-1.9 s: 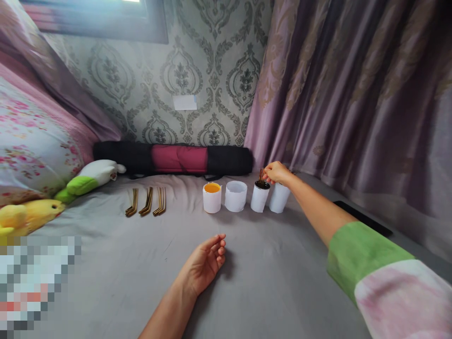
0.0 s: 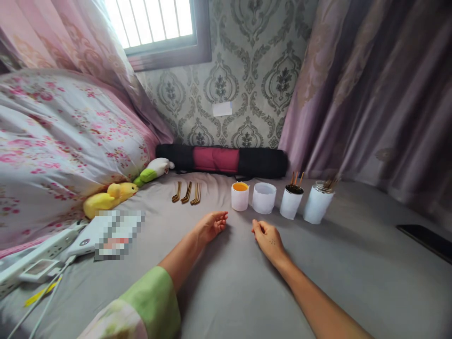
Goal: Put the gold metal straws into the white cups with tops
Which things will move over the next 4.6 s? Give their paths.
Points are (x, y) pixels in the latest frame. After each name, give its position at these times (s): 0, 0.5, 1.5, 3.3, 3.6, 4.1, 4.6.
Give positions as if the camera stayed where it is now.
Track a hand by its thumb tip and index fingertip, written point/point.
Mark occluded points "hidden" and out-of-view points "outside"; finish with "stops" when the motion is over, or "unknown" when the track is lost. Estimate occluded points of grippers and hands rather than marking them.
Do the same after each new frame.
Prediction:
gold metal straw: (200, 194) (200, 194) (200, 194) hidden (216, 196) (220, 200) (226, 208)
left hand: (227, 214)/(227, 214) (206, 204)/(205, 205) (198, 201)/(198, 201) unknown

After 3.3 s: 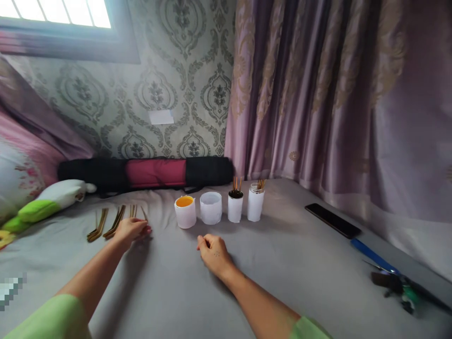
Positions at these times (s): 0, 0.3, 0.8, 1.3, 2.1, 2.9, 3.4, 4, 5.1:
gold metal straw: hidden (149, 219) (152, 224) (157, 233) (163, 234) (179, 228) (183, 237) (182, 239) (188, 231)
right hand: (200, 237)/(197, 250) (200, 237)/(197, 250) (200, 237)/(197, 249) (201, 237)/(198, 249) (199, 239)/(196, 248) (191, 233)/(188, 244) (185, 240)/(187, 245) (185, 241)/(186, 247) (188, 238)/(189, 242)

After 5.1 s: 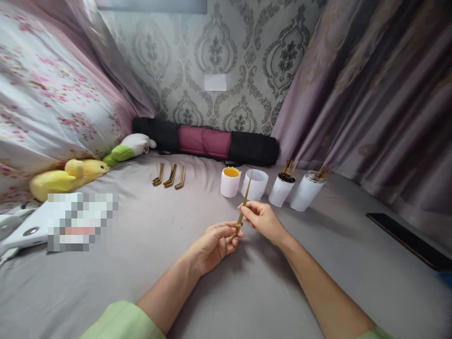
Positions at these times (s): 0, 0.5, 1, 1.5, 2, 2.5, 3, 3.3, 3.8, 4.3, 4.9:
gold metal straw: (245, 201) (249, 202) (252, 209) (257, 209) (278, 201) (314, 175) (319, 160) (316, 161) (303, 160) (299, 164) (296, 168)
left hand: (237, 232)/(241, 224) (238, 232)/(240, 224) (239, 234)/(241, 228) (240, 236)/(242, 231) (233, 225)/(236, 224) (228, 221)/(233, 221) (227, 220)/(232, 221) (227, 221)/(232, 221) stops
right hand: (242, 207)/(239, 210) (244, 208)/(241, 210) (267, 184)/(262, 190) (277, 181)/(277, 186) (307, 175)/(307, 178) (347, 151)/(349, 156) (355, 131)/(352, 139) (341, 133)/(338, 139) (314, 140)/(313, 144) (305, 148)/(304, 152) (301, 158)/(300, 162)

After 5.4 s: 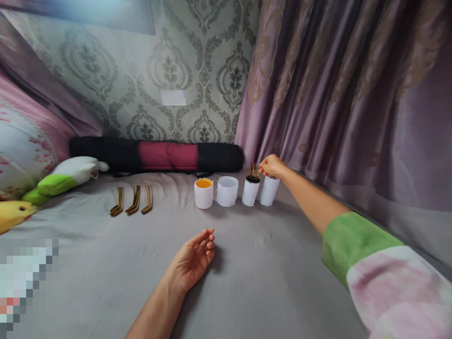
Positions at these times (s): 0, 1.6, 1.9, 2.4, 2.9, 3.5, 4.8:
left hand: (210, 232)/(212, 230) (209, 231)/(211, 229) (209, 231)/(211, 229) (208, 230)/(211, 230) (206, 230)/(209, 230) (202, 226)/(206, 227) (192, 210)/(192, 210)
right hand: (259, 165)/(259, 170) (253, 168)/(254, 173) (256, 165)/(257, 170) (262, 156)/(259, 164) unknown

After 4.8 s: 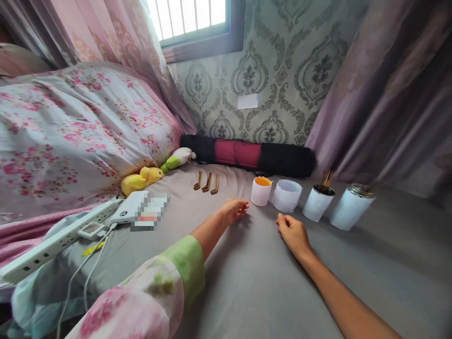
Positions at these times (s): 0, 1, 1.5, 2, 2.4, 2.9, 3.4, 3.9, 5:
left hand: (248, 203)/(248, 203) (226, 191)/(225, 191) unknown

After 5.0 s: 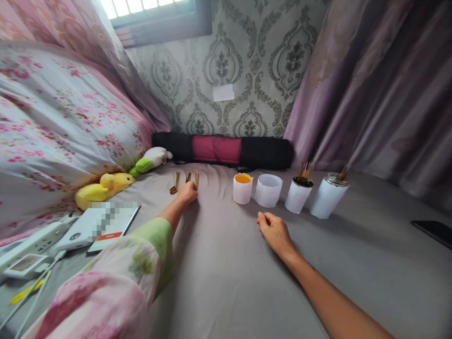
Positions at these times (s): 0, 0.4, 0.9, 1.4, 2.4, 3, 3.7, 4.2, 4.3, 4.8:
gold metal straw: (198, 181) (198, 181) (198, 181) (198, 181) (201, 183) (206, 184) (210, 188) (215, 193) stops
left hand: (194, 194)/(197, 191) (194, 194)/(197, 191) (194, 194)/(197, 192) (195, 193)/(196, 192) (202, 183)/(202, 184) (210, 192)/(210, 189) (217, 197)/(218, 194) (224, 201)/(226, 199) (226, 202)/(227, 200) (233, 211)/(233, 206)

